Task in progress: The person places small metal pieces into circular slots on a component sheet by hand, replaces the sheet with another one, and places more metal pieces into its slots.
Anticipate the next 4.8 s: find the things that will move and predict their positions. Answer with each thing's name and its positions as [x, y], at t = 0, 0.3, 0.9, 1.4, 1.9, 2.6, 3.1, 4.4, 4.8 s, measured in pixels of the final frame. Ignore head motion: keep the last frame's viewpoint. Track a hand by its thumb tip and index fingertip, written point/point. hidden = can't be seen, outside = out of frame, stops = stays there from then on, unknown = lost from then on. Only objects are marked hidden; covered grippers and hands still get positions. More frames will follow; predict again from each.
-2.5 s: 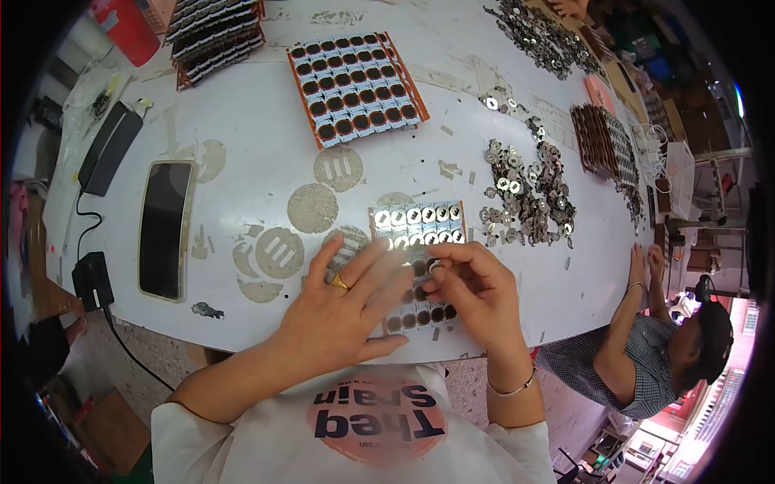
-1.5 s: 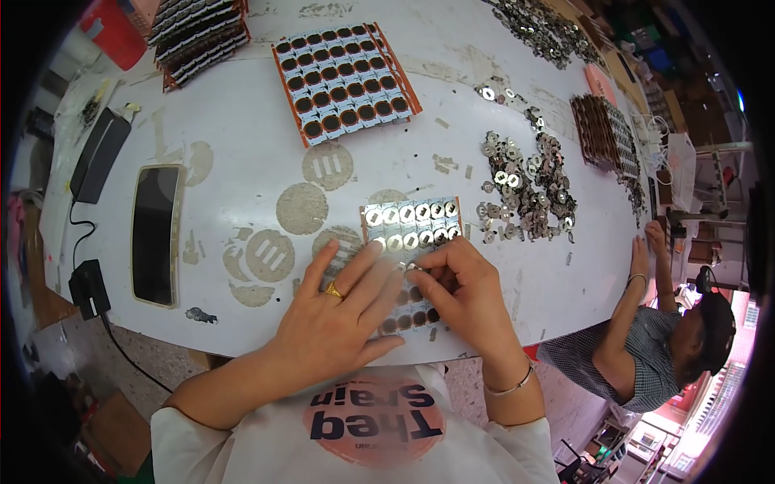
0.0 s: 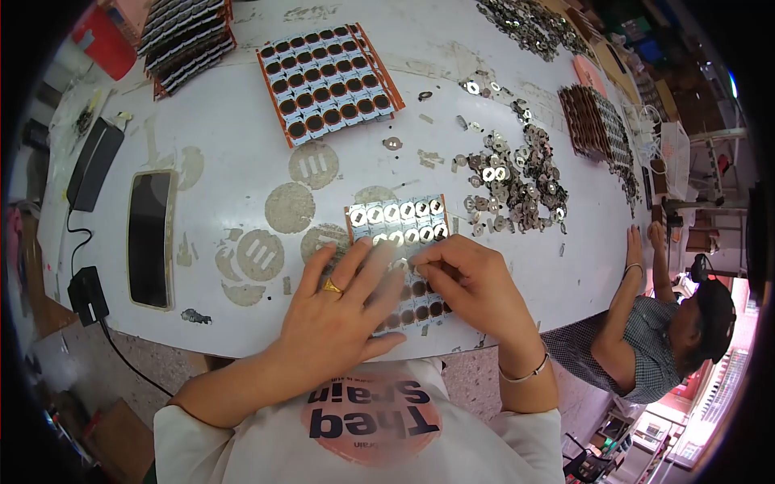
small round metal piece: [392, 143] [392, 143] [392, 143] [399, 147] [423, 258] stops
small round metal piece: hidden hidden hidden hidden hidden [474, 218] [473, 226] [439, 256] [438, 255]
right hand: [427, 271]/[418, 259] [425, 272]/[420, 258] [420, 276]/[420, 259] [414, 159]/[396, 140] [435, 267]/[432, 256] [426, 276]/[429, 259] [493, 230]/[478, 210] [440, 257]/[436, 249] [437, 266]/[443, 254]

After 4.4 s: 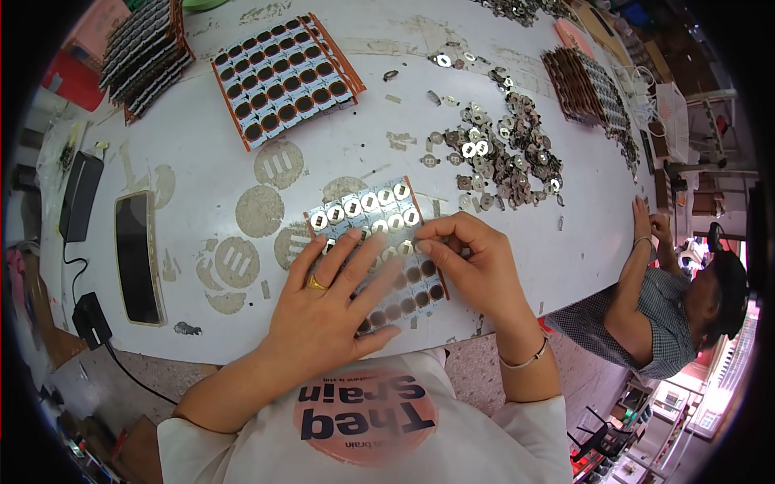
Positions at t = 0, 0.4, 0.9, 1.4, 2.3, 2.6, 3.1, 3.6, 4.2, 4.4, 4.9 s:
small round metal piece: hidden hidden hidden hidden [384, 276] [378, 295] [361, 291] [361, 291] hidden hidden hidden
small round metal piece: hidden hidden hidden hidden hidden hidden hidden hidden [433, 166] [422, 188] [391, 278]
right hand: [425, 244]/[420, 236] [424, 253]/[429, 240] [486, 231]/[485, 213] [467, 222]/[463, 190] [401, 281]/[378, 265] [383, 293]/[372, 281] [372, 297]/[367, 287] [375, 296]/[376, 280] [451, 170]/[437, 140] [440, 195]/[428, 165] [395, 283]/[380, 256]

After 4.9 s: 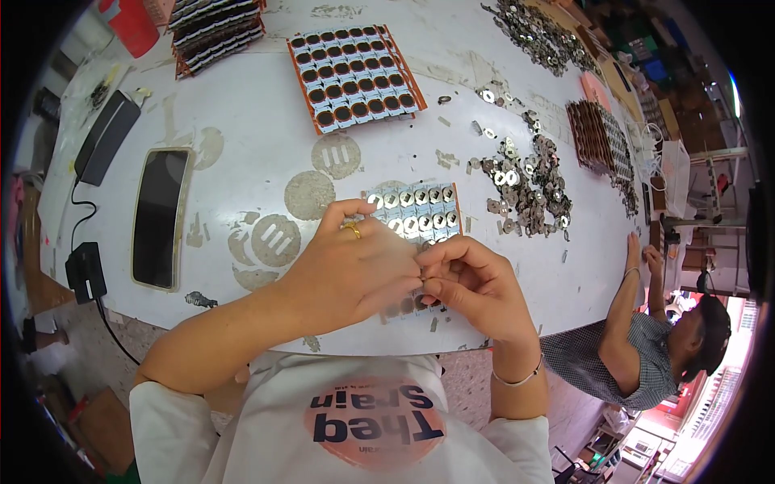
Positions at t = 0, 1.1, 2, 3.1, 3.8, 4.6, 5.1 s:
small round metal piece: [423, 280] [399, 287] hidden hidden hidden hidden hidden
small round metal piece: hidden hidden [467, 186] [408, 276] [430, 282] [402, 299] [394, 295]
left hand: [404, 295]/[409, 274] [377, 335]/[373, 298] [380, 327]/[390, 292] [382, 330]/[391, 299] [386, 326]/[396, 293] [380, 307]/[385, 299] [373, 303]/[376, 292]
right hand: [426, 284]/[416, 257] [409, 288]/[412, 279] [490, 191]/[483, 164] [423, 282]/[413, 267] [432, 280]/[428, 260] [407, 293]/[406, 284] [400, 289]/[399, 282]

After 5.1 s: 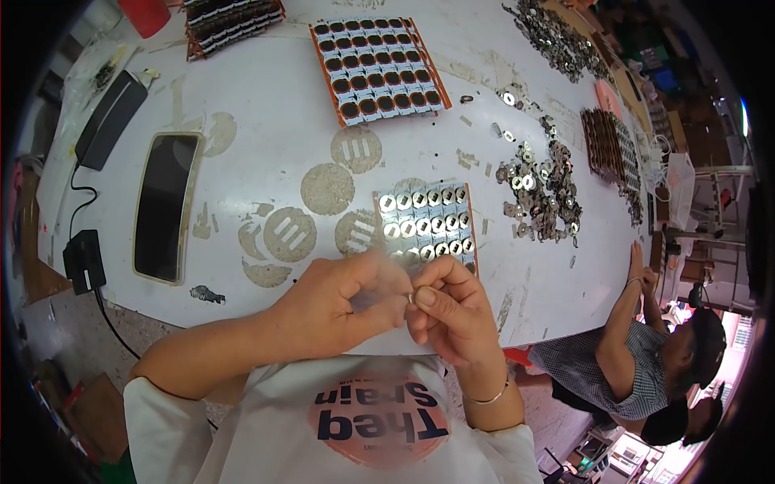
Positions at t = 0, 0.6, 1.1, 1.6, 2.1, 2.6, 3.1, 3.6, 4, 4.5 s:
small round metal piece: [412, 296] [415, 313] [429, 279] [428, 279] hidden hidden hidden hidden hidden hidden
small round metal piece: [466, 99] [466, 99] [466, 99] [466, 99] [466, 99] [480, 130] [455, 257] [412, 289] [454, 276] [431, 275]
left hand: [389, 303]/[393, 292] [390, 316]/[397, 306] [393, 332]/[404, 295] [394, 333]/[409, 293] [394, 335]/[419, 287] [390, 331]/[414, 287] [398, 300]/[418, 258] [396, 296]/[403, 275] [393, 317]/[417, 298] [391, 322]/[416, 288]
right hand: [418, 290]/[416, 282] [422, 309]/[424, 296] [441, 284]/[436, 275] [432, 288]/[439, 278] [499, 132]/[492, 112] [478, 143]/[476, 124] [451, 272]/[458, 236] [414, 300]/[413, 269] [458, 288]/[455, 263] [437, 285]/[434, 272]

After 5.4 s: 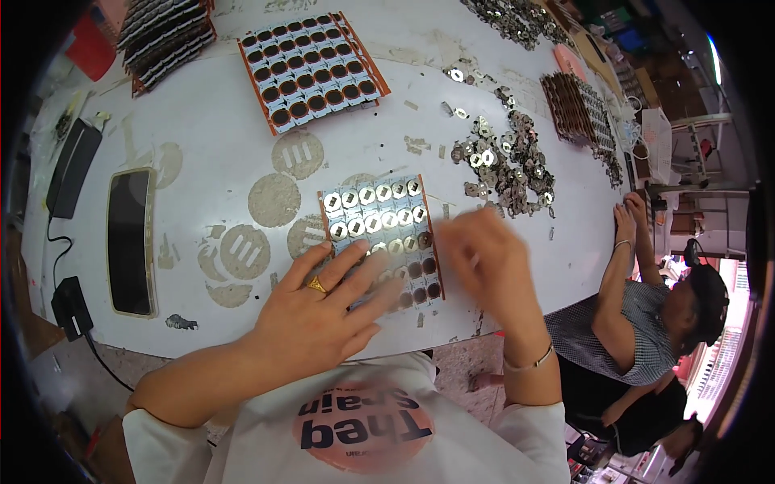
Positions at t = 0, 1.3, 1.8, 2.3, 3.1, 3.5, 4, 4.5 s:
small round metal piece: hidden [451, 202] [431, 242] [399, 299] [430, 271] [432, 269] [452, 273] [452, 273]
left hand: [367, 329]/[388, 291] [368, 331]/[392, 290] [371, 331]/[396, 286] [373, 314]/[377, 290] [374, 330]/[382, 276] [375, 333]/[382, 277] [377, 331]/[382, 277] [388, 309]/[396, 247]
right hand: [453, 239]/[449, 220] [417, 285]/[421, 270] [461, 223]/[449, 194] [418, 301]/[404, 278] [441, 272]/[428, 263] [431, 273]/[431, 259] [458, 261]/[460, 244] [488, 219]/[489, 201]

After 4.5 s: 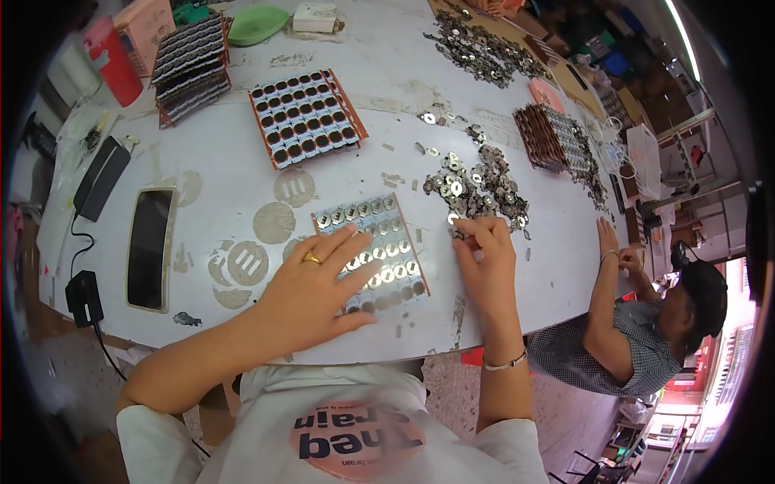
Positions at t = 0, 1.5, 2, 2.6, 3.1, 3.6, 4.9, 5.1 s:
small round metal piece: [458, 235] [365, 309] [369, 308] [359, 310] [350, 317] [354, 315] hidden hidden
left hand: [368, 323]/[373, 267] [345, 305]/[352, 266] [349, 318]/[356, 274] [344, 310]/[354, 274] [342, 305]/[355, 275] [343, 305]/[356, 274] [362, 313]/[364, 278] [369, 319]/[374, 287]
right hand: [460, 243]/[459, 227] [377, 316]/[363, 290] [378, 312]/[366, 300] [371, 315]/[362, 302] [364, 325]/[355, 316] [362, 324]/[359, 310] [415, 275]/[413, 256] [436, 250]/[430, 219]

